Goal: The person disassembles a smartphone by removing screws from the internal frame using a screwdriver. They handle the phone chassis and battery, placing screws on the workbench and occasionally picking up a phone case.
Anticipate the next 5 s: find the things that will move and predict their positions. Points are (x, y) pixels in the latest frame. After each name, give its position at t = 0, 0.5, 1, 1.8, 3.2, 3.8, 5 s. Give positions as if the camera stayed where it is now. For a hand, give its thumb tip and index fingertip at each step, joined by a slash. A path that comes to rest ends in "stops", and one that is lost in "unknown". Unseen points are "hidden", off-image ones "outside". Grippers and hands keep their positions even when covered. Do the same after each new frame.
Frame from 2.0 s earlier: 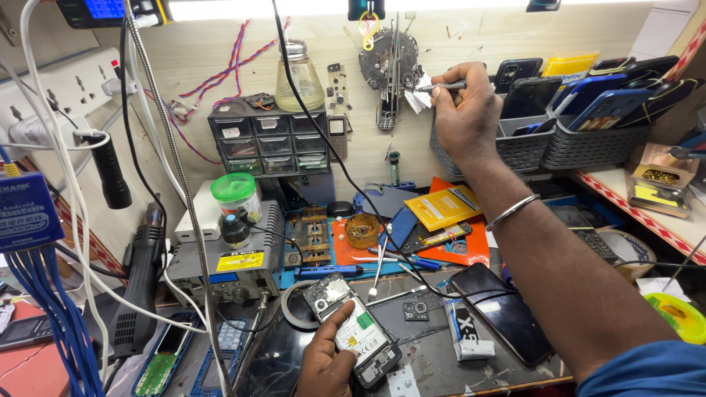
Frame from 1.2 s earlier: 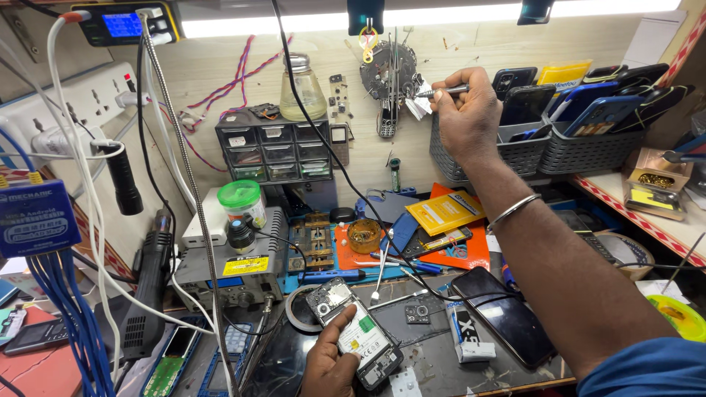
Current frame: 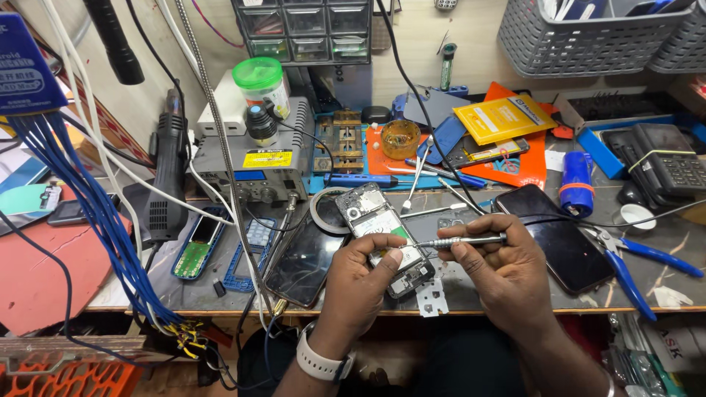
silver precision screwdriver: (458, 241) (461, 240) (457, 240) (464, 237) (460, 246) (462, 246) (451, 277)
right hand: (460, 249)/(469, 230) (466, 240)/(471, 228) (466, 236)/(467, 223) (464, 241)/(472, 224) (461, 252)/(473, 234) (459, 254)/(470, 233) (444, 290)/(455, 260)

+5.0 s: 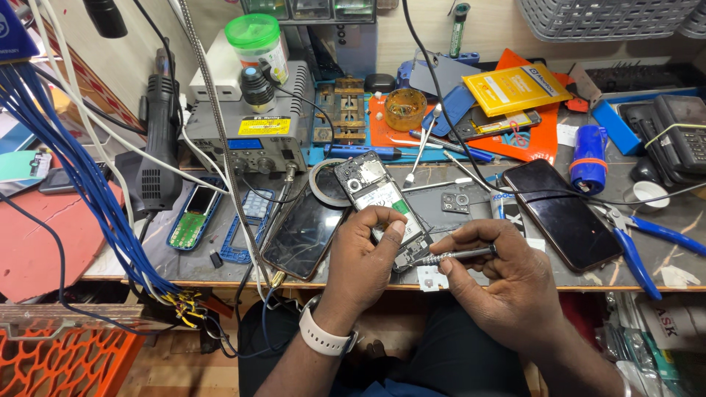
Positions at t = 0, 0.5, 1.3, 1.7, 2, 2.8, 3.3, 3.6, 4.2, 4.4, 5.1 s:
silver precision screwdriver: (455, 255) (462, 251) (465, 251) (463, 251) (466, 250) (465, 248) (470, 243) (471, 241) (466, 243) stops
right hand: (447, 268)/(460, 237) (460, 260)/(472, 234) (460, 259)/(472, 231) (460, 260)/(471, 232) (461, 260)/(473, 230) (459, 259)/(469, 229) (470, 249)/(478, 226) (476, 242)/(484, 221) (470, 243)/(477, 224) stops

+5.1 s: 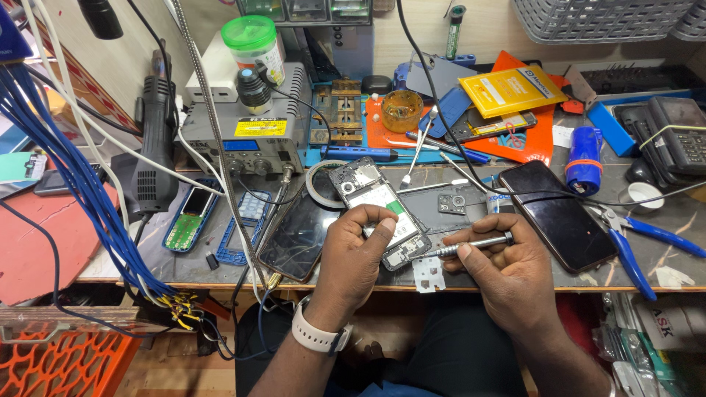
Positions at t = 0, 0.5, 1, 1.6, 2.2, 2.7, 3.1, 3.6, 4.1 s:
silver precision screwdriver: (463, 247) (460, 252) (471, 257) (461, 259) (450, 260) (443, 257) (446, 256) (452, 216) (451, 219)
right hand: (468, 249)/(476, 229) (455, 259)/(470, 238) (472, 259)/(478, 247) (462, 263)/(472, 249) (431, 278)/(433, 235) (425, 273)/(430, 232) (424, 273)/(434, 235) (440, 229)/(467, 192) (439, 231)/(463, 195)

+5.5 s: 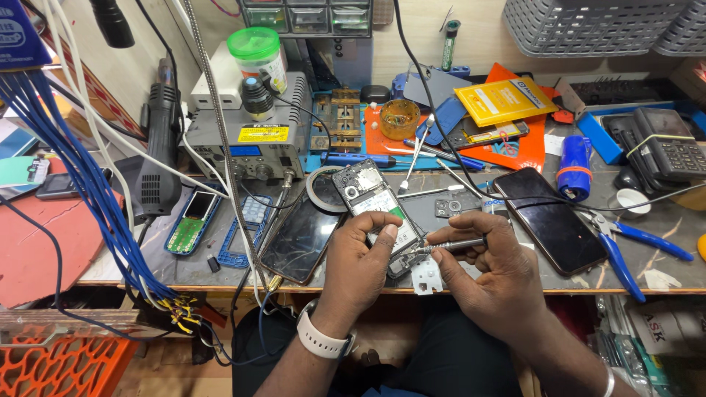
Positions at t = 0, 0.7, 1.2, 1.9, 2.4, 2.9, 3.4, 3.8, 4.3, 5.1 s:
silver precision screwdriver: (448, 246) (441, 244) (439, 239) (465, 218) (460, 217) (459, 218) (471, 234) (467, 235) stops
left hand: (394, 229)/(400, 226) (393, 229)/(398, 225) (394, 224)/(397, 223) (397, 230)/(402, 226) (400, 232)/(405, 229) (401, 233)/(406, 227) (402, 241)/(405, 219) stops
right hand: (440, 257)/(456, 223) (419, 261)/(430, 221) (419, 256)/(425, 218) (449, 229)/(470, 196) (448, 227)/(469, 194) (446, 228)/(467, 195) (463, 242)/(483, 206) (457, 242)/(474, 208) (455, 243)/(468, 208) (447, 244)/(468, 211)

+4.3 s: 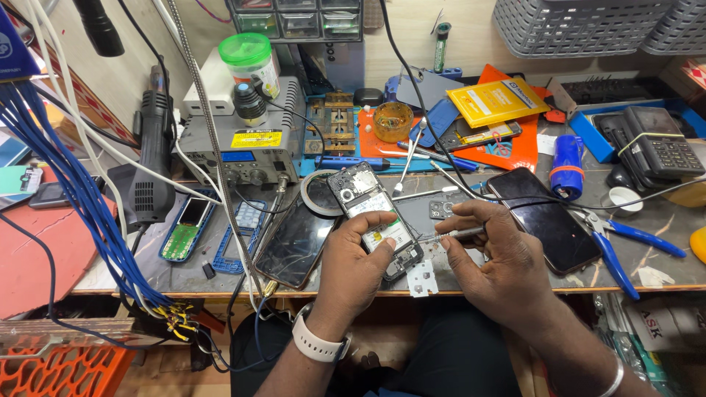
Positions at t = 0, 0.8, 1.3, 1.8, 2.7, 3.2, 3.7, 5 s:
silver precision screwdriver: (457, 234) (456, 236) (453, 232) (450, 233) (555, 78) outside outside (499, 130)
opened smartphone with exposed battery: (375, 221) (375, 219) (374, 221) (374, 221) (376, 233) (377, 238) (378, 235) (385, 229)
right hand: (448, 242)/(460, 208) (441, 243)/(460, 211) (434, 244)/(446, 209) (436, 243)/(444, 210) (540, 87)/(583, 61) outside outside (501, 146)/(525, 117)

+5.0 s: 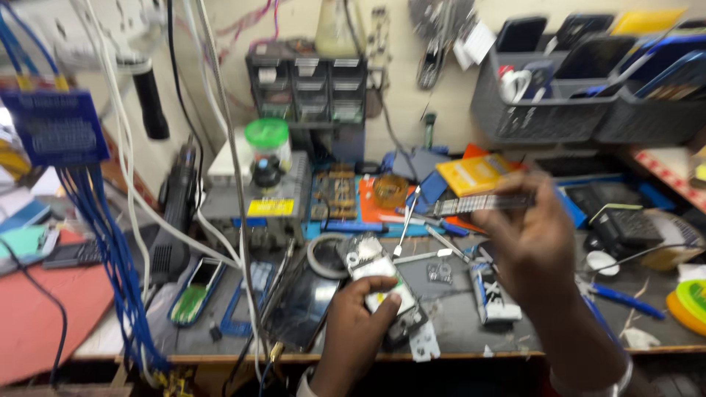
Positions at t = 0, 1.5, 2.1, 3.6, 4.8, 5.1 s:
silver precision screwdriver: (480, 204) (469, 300) (451, 323) (441, 317) (508, 39) (495, 30)
opened smartphone with exposed battery: (385, 289) (377, 285) (375, 283) (373, 281) (376, 293) (374, 295)
left hand: (396, 301)/(394, 287) (387, 307)/(395, 283) (386, 311)/(394, 283) (382, 310)/(391, 278) (381, 314)/(389, 285) (380, 317)/(388, 287)
right hand: (482, 218)/(500, 194) (464, 305)/(484, 282) (448, 330)/(461, 307) (425, 333)/(437, 298) (498, 37)/(509, 30) (487, 31)/(499, 22)

